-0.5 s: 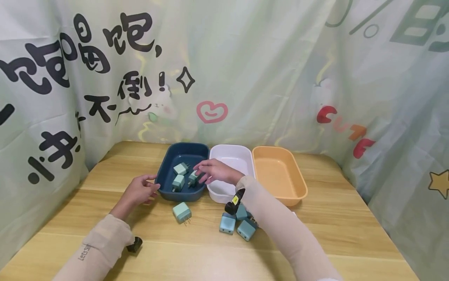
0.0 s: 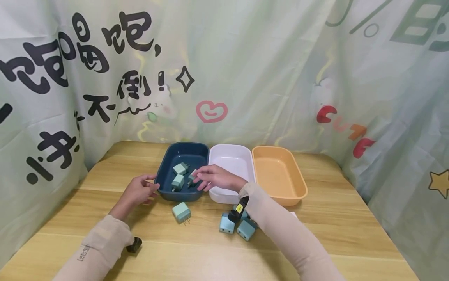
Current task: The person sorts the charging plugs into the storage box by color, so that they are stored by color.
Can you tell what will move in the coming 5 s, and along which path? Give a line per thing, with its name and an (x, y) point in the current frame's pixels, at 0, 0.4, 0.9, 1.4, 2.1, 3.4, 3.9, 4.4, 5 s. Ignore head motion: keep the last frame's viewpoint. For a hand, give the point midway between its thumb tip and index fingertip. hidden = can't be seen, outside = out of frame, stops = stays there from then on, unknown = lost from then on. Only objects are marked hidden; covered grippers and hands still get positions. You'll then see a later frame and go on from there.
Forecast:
right hand: (198, 176) (197, 184) (194, 195) (191, 204) (186, 211) (188, 220) (187, 219) (185, 216) (183, 211)

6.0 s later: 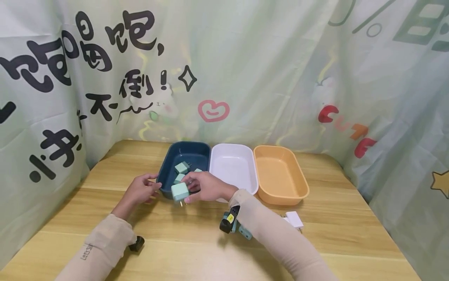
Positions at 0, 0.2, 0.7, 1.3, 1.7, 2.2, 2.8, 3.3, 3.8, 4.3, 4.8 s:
green charging plug: (180, 192) (180, 187) (182, 176) (186, 168) (192, 162) (194, 160) (195, 159) (195, 166) stops
right hand: (185, 194) (186, 188) (188, 178) (192, 169) (196, 164) (199, 161) (200, 159) (202, 157) (209, 156) (221, 160) (238, 174)

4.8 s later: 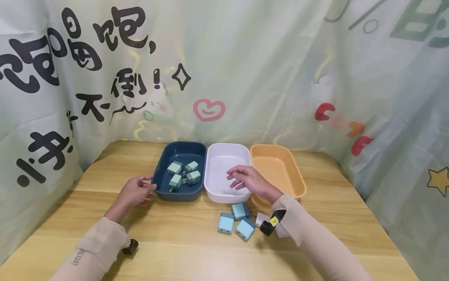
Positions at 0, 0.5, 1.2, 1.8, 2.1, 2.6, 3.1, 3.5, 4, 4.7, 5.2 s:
blue charging plug: (245, 229) (245, 229) (244, 230) (243, 232) (244, 233) (243, 232) (243, 228) (245, 223) (247, 219) (244, 208) (241, 199)
right hand: (234, 175) (249, 197) (252, 222) (249, 231) (249, 232) (249, 234) (248, 230) (249, 225) (252, 221) (249, 212) (246, 202)

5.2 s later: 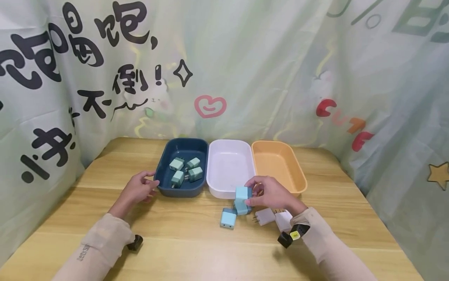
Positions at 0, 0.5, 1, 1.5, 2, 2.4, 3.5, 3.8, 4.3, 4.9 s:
blue charging plug: (243, 194) (242, 187) (239, 181) (237, 174) (233, 170) (229, 167) (222, 167) (220, 172) stops
right hand: (249, 197) (246, 189) (244, 182) (242, 175) (238, 170) (235, 167) (226, 168) (226, 164) (232, 161) (239, 164)

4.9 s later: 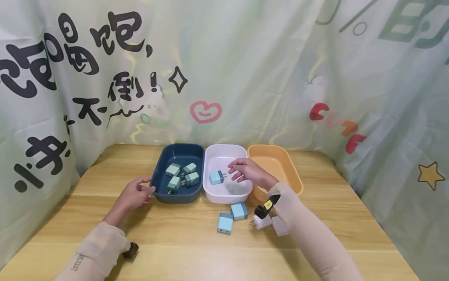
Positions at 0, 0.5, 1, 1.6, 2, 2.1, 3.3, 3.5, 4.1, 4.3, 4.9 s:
right hand: (234, 168) (241, 174) (249, 182) (251, 196) (250, 202) (250, 202) (245, 217) (245, 219) (245, 216) stops

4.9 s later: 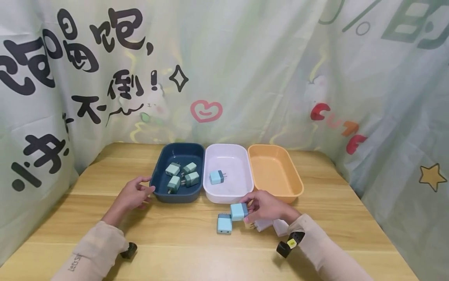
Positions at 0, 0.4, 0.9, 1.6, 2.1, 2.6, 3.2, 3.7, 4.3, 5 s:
blue charging plug: (239, 212) (239, 208) (239, 201) (236, 190) (234, 185) (232, 182) (230, 177) (228, 172) (224, 169) (220, 165)
right hand: (245, 214) (246, 211) (245, 204) (242, 194) (240, 187) (237, 185) (235, 179) (234, 175) (231, 171) (226, 168)

